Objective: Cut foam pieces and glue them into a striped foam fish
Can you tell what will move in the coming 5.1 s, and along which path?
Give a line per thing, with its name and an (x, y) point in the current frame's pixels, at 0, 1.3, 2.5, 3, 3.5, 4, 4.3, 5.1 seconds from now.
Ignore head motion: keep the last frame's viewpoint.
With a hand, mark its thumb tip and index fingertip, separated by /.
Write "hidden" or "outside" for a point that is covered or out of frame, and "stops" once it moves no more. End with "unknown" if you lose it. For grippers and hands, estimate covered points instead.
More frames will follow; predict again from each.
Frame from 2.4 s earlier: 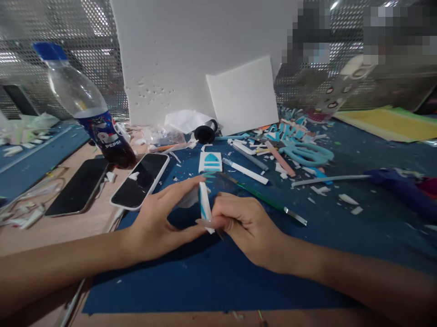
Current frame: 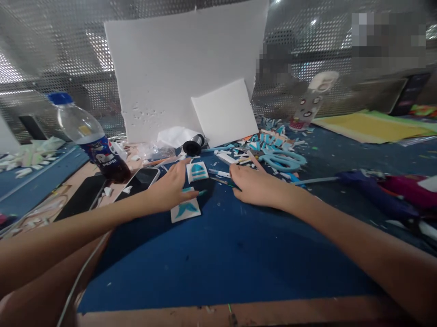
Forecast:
foam piece with blue fish head: (197, 170) (195, 204) (187, 190) (187, 190) (178, 187) (172, 187) stops
foam strip with blue stripe: (198, 174) (211, 210) (205, 168) (180, 177) stops
foam strip with blue stripe: (199, 178) (227, 214) (187, 166) stops
green craft knife: (223, 182) (223, 182) hidden (229, 180) (223, 160) (202, 183) stops
left hand: (198, 190)/(192, 161) (194, 200)/(186, 221) (188, 187)/(191, 192) (190, 202)/(193, 176) (193, 203)/(185, 176) (190, 207)/(186, 179) stops
right hand: (234, 189)/(231, 183) (197, 232)/(200, 229) (214, 174)/(214, 152) (244, 190)/(238, 193) (229, 170)/(231, 172) (209, 189)/(218, 203) stops

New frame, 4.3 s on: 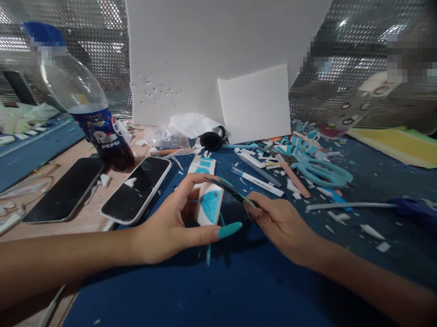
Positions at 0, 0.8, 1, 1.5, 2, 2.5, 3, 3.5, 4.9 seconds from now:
foam piece with blue fish head: (210, 203) (210, 207) (210, 206) (211, 205) (213, 215) (215, 216) (212, 205) (209, 208) (210, 211)
green craft knife: (237, 194) (238, 196) (238, 197) (240, 198) (243, 206) (244, 209) (242, 208) (242, 211) (239, 215)
left hand: (222, 232)/(218, 186) (227, 236)/(221, 188) (228, 235)/(221, 188) (227, 235)/(218, 186) (231, 247)/(215, 197) (228, 247)/(220, 198) (222, 223)/(214, 201) (218, 224)/(204, 206) (218, 231)/(204, 212)
right hand: (246, 204)/(256, 221) (245, 206)/(254, 220) (245, 207)/(253, 220) (246, 205)/(250, 217) (246, 207)/(244, 216) (250, 208)/(247, 218) (243, 208)/(244, 221) (256, 206)/(248, 216) (262, 207)/(243, 212)

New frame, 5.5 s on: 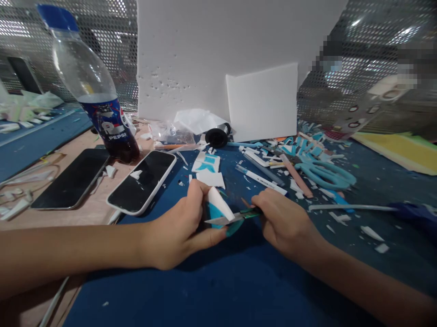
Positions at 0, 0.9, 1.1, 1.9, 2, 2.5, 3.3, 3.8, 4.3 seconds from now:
foam piece with blue fish head: (218, 208) (221, 201) (222, 204) (226, 205) (227, 205) (226, 209) (226, 214) (214, 197) (225, 209)
green craft knife: (247, 214) (245, 206) (246, 209) (249, 211) (250, 211) (248, 216) (244, 213) (246, 202) (241, 204)
left hand: (224, 227)/(214, 208) (229, 223)/(213, 207) (227, 226)/(210, 213) (226, 220)/(221, 202) (225, 220)/(213, 211) (225, 223)/(214, 213) (229, 231)/(219, 219) (220, 211)/(210, 213) (230, 225)/(218, 224)
right hand: (266, 205)/(251, 212) (261, 205)/(245, 208) (263, 207)/(246, 209) (263, 209)/(249, 215) (263, 210)/(248, 216) (264, 216)/(246, 218) (260, 214)/(244, 217) (263, 208)/(247, 209) (261, 214)/(242, 209)

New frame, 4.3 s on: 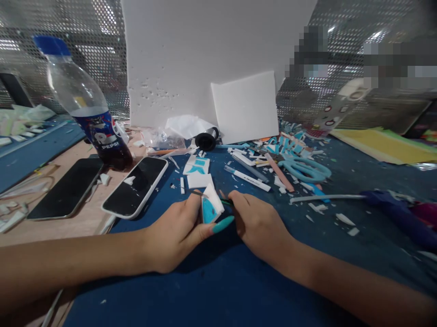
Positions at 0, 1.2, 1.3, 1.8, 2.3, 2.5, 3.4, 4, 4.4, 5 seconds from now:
foam piece with blue fish head: (211, 205) (209, 204) (208, 204) (206, 206) (206, 212) (207, 211) (209, 214) (211, 216) (206, 208) (206, 211)
green craft knife: (227, 201) (233, 204) (232, 206) (228, 209) (227, 212) (225, 212) (223, 210) (222, 211) (221, 204) (222, 205)
left hand: (215, 219)/(206, 220) (206, 212)/(211, 183) (207, 213)/(212, 184) (208, 216)/(214, 187) (196, 213)/(213, 196) (196, 214)/(211, 197) (194, 216)/(212, 198) (208, 219)/(215, 200) (217, 223)/(214, 193) (219, 230)/(215, 192)
right hand: (245, 209)/(227, 205) (246, 210)/(235, 208) (244, 203)/(238, 208) (237, 203)/(236, 212) (233, 201)/(236, 214) (232, 202)/(236, 215) (233, 201)/(236, 214) (233, 201)/(233, 215) (232, 200)/(233, 211) (233, 197)/(234, 210)

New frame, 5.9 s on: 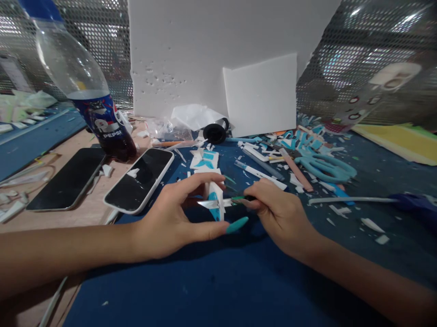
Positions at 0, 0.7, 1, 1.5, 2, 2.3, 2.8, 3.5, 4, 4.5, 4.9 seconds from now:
foam piece with blue fish head: (216, 202) (220, 210) (222, 216) (221, 205) (214, 195) (224, 210) (219, 201) (221, 204) (223, 209) (219, 201) (215, 193)
green craft knife: (237, 200) (237, 201) (237, 203) (237, 202) (242, 191) (241, 188) (239, 201) (240, 202) (237, 209) (235, 205) (237, 199)
left hand: (230, 226)/(226, 183) (231, 234)/(233, 184) (231, 241)/(237, 193) (231, 229)/(230, 202) (227, 214)/(224, 205) (230, 233)/(226, 206) (229, 222)/(218, 195) (232, 228)/(223, 202) (226, 232)/(233, 193) (228, 221)/(228, 190) (226, 212)/(225, 182)

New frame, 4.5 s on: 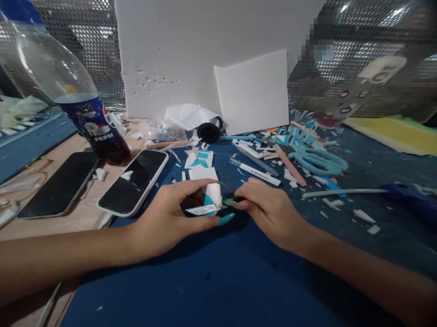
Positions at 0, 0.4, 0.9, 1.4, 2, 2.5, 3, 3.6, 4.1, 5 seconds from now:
foam piece with blue fish head: (212, 199) (208, 192) (213, 199) (207, 189) (212, 195) (214, 201) (212, 197) (208, 193) (211, 199) (213, 201)
green craft knife: (229, 203) (231, 196) (230, 197) (232, 190) (232, 192) (232, 192) (237, 185) (243, 170) (248, 176) (244, 176)
left hand: (221, 219)/(221, 187) (219, 210)/(218, 180) (219, 216)/(216, 179) (215, 204)/(211, 176) (216, 210)/(219, 184) (221, 220)/(222, 201) (218, 213)/(221, 196) (215, 207)/(210, 181) (216, 214)/(215, 181) (223, 218)/(221, 186)
right hand: (238, 196)/(240, 208) (243, 190)/(247, 205) (239, 192)/(242, 206) (245, 187)/(247, 201) (245, 188)/(248, 203) (243, 187)/(246, 202) (248, 184)/(249, 197) (252, 174)/(252, 177) (250, 176)/(255, 192) (247, 178)/(247, 179)

